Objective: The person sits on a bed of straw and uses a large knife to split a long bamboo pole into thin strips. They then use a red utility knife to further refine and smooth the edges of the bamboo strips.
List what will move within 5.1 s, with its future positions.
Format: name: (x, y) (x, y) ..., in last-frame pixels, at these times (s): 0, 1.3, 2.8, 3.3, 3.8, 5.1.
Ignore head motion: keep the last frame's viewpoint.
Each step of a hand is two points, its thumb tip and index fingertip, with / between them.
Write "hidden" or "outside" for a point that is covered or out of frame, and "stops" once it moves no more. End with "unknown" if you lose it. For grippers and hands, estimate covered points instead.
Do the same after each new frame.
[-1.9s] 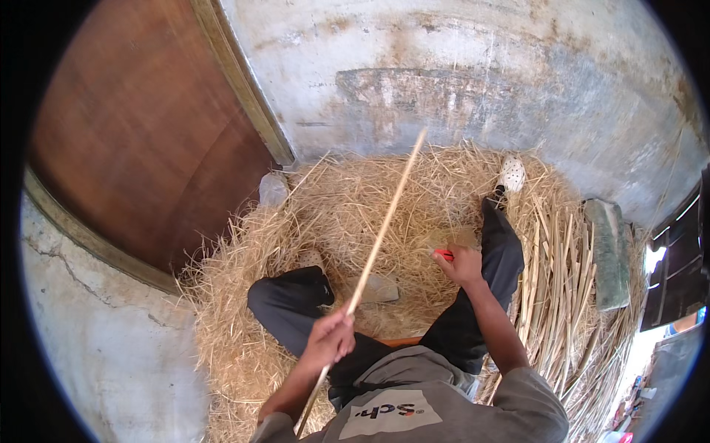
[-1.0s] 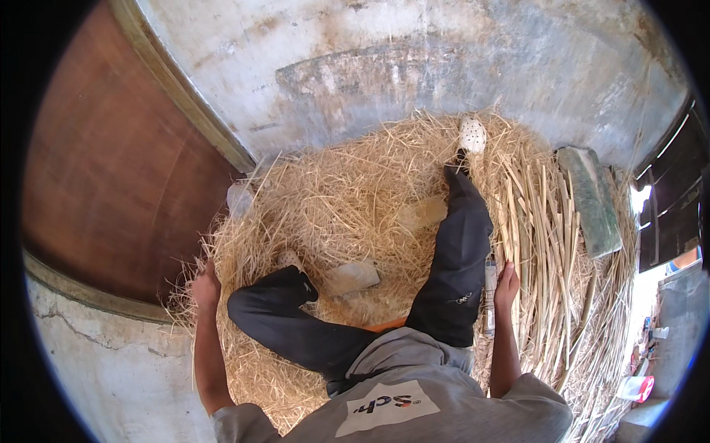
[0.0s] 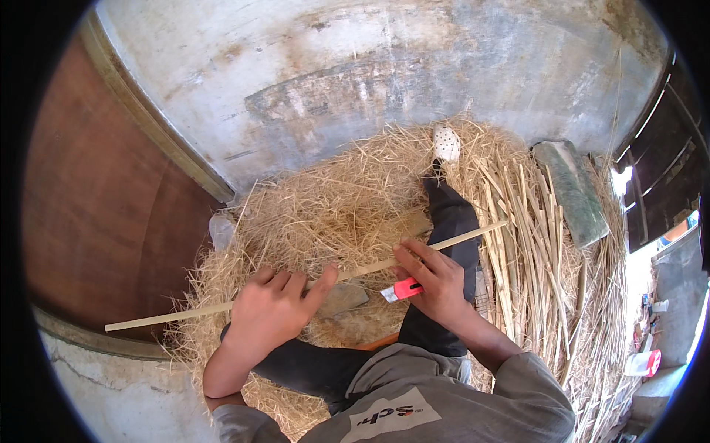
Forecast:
red utility knife: (404, 289) hidden (473, 343) stops
wide bamboo slat: hidden hidden hidden (419, 217) (308, 212) (193, 258)
large knife with wooden handle: hidden (559, 399) (559, 399) (559, 399) (559, 399) (547, 421)
left hand: (305, 291)/(329, 266) (428, 410)/(462, 355) (418, 330)/(435, 281) (402, 217)/(433, 200) (142, 175)/(160, 161) (209, 254)/(220, 248)
right hand: (398, 275)/(398, 250) (454, 353)/(458, 351) (527, 305)/(530, 301) (471, 273)/(489, 251) (466, 390)/(485, 385) (458, 423)/(463, 421)

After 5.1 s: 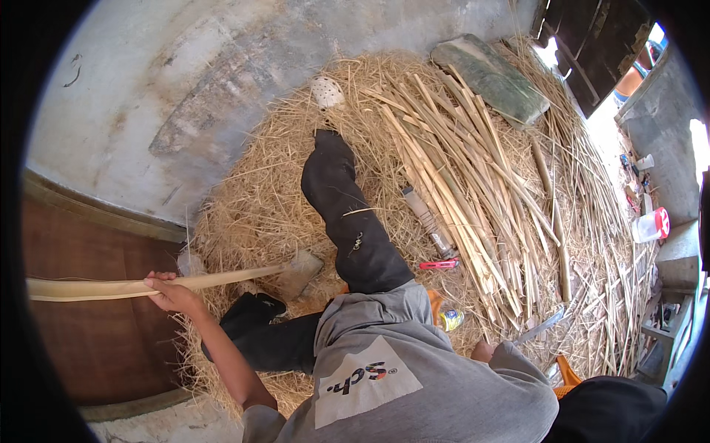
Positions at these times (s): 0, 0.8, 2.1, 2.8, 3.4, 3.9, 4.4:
wide bamboo slat: (139, 288) (150, 292) (95, 275) (101, 266) (109, 269) (106, 269) (116, 266)
large knife with wooden handle: (535, 331) (523, 335) (172, 287) (181, 275) (201, 200) (206, 259) (199, 288)
left hand: (146, 279)/(155, 272) (146, 286)/(156, 277) (57, 249)/(69, 256) (50, 239)/(60, 232) (50, 239)/(62, 232) (50, 245)/(61, 238) unknown
right hand: (474, 349)/(480, 345) (492, 333)/(495, 338) (241, 333)/(240, 321) (232, 313)/(235, 299) (193, 298)/(188, 275) (229, 321)/(227, 310) (217, 336)/(210, 309)

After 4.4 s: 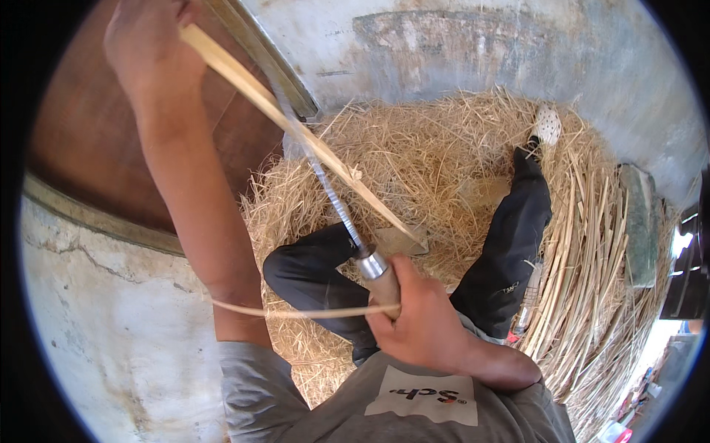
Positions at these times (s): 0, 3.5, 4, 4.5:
wide bamboo slat: (272, 111) (235, 155) (232, 150) (228, 143)
large knife with wooden handle: (336, 205) (369, 225) (354, 228) (307, 234)
right hand: (371, 307)/(382, 269) (395, 303)/(403, 279) (389, 327)/(396, 298) (391, 346)/(400, 318)

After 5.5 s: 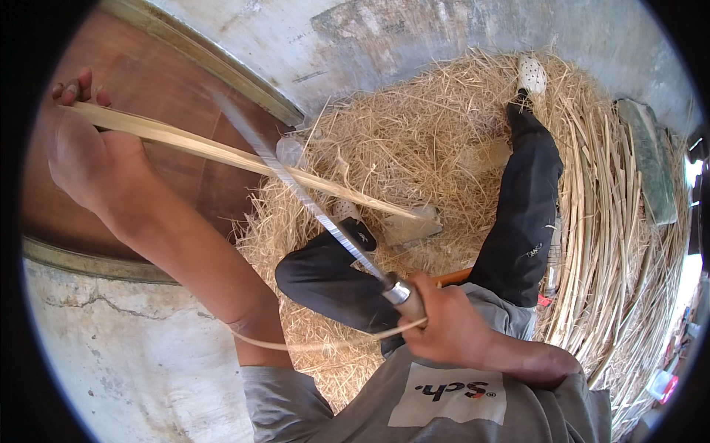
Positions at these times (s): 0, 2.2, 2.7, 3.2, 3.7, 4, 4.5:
wide bamboo slat: (211, 150) hidden hidden (240, 213) (243, 212) stops
large knife with wooden handle: (331, 227) (309, 204) (342, 207) (398, 220) (426, 229) (422, 222) (347, 220)
right hand: (408, 321)/(412, 287) (379, 259)/(372, 232) (405, 252)/(399, 234) (434, 251)/(432, 242) (448, 246)/(442, 239) (438, 239)/(438, 233) (409, 249)/(404, 235)

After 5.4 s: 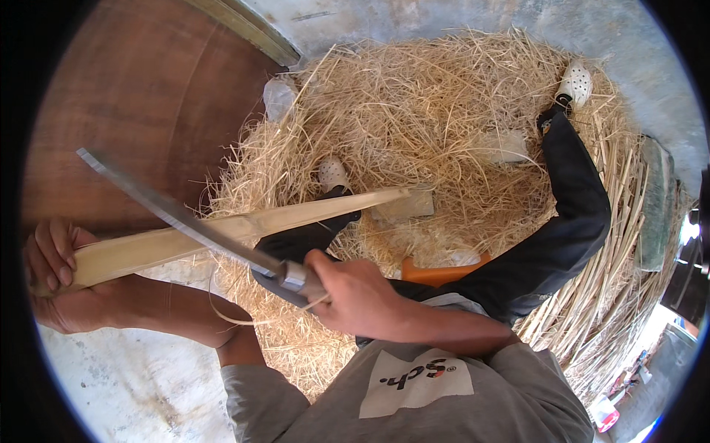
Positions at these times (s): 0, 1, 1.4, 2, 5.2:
wide bamboo slat: (183, 240) (193, 240) (196, 232) (201, 220) (202, 243)
large knife with wooden handle: (216, 240) (261, 230) (256, 226) (342, 207) (263, 238)
right hand: (320, 292)/(319, 265) (358, 271)/(357, 250) (359, 266)/(356, 244) (393, 245)/(388, 227) (358, 288)/(357, 266)

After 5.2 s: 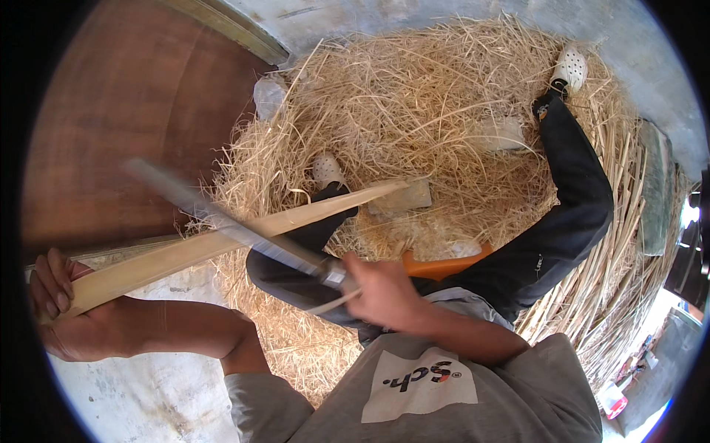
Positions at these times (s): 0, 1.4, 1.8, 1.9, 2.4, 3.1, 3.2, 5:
wide bamboo slat: (194, 250) (200, 229) (203, 224) (199, 222) (201, 212) (202, 222) (195, 223) (199, 243)
large knife with wooden handle: (257, 241) (362, 191) (353, 206) (382, 190) (406, 197) (343, 204) (368, 203) (353, 191)
right hand: (357, 287)/(355, 265) (400, 239)/(398, 220) (392, 245)/(393, 227) (415, 230)/(417, 214) (426, 222)/(424, 213) (407, 233)/(403, 217) (415, 231)/(410, 214) (394, 239)/(394, 223)

